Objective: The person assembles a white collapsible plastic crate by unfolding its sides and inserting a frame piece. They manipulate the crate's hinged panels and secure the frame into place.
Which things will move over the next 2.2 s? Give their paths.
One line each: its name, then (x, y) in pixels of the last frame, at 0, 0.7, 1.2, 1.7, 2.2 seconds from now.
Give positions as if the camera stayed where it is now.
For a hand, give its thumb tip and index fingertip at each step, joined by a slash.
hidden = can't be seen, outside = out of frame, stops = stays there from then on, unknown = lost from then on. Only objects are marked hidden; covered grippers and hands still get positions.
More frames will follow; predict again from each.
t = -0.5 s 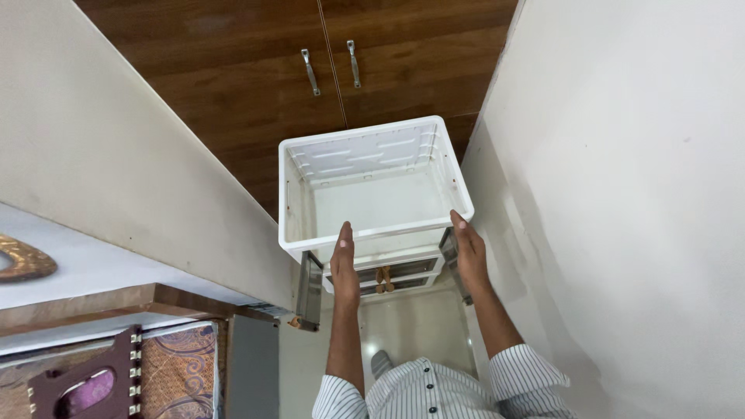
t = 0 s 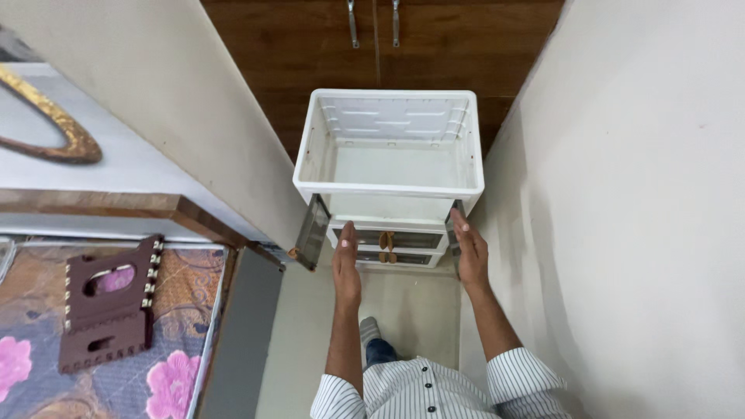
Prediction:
left hand: (343, 241)/(348, 224) (261, 315)/(268, 287) (156, 412)/(151, 385) outside outside
right hand: (467, 226)/(456, 212) (370, 255)/(360, 239) (256, 294)/(248, 282) (159, 363)/(155, 356) (125, 382)/(122, 386)

